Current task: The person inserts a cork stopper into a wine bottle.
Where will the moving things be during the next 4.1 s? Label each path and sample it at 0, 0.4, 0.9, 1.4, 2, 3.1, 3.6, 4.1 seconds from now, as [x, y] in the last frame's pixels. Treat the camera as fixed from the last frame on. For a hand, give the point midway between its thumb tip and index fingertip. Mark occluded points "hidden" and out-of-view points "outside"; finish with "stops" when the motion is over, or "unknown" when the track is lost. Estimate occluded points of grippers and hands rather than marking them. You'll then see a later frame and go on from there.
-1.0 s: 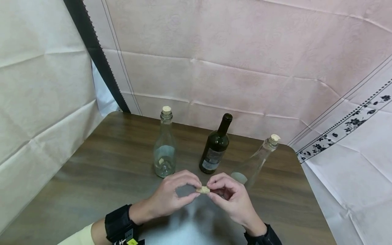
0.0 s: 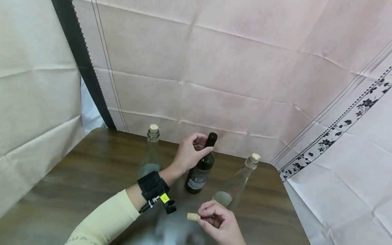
tan cylindrical cork: [194, 217] [193, 217] [198, 215] [199, 217] [203, 221] [208, 182] [193, 179] [191, 182]
dark green wine bottle: [202, 167] [202, 166] [200, 168] [193, 181] [182, 206] [180, 213] stops
left hand: [209, 144] [210, 144] [208, 146] [201, 156] [192, 178] [188, 193] stops
right hand: [198, 218] [198, 219] [202, 218] [204, 220] [208, 224] [212, 183] [196, 177] [189, 180]

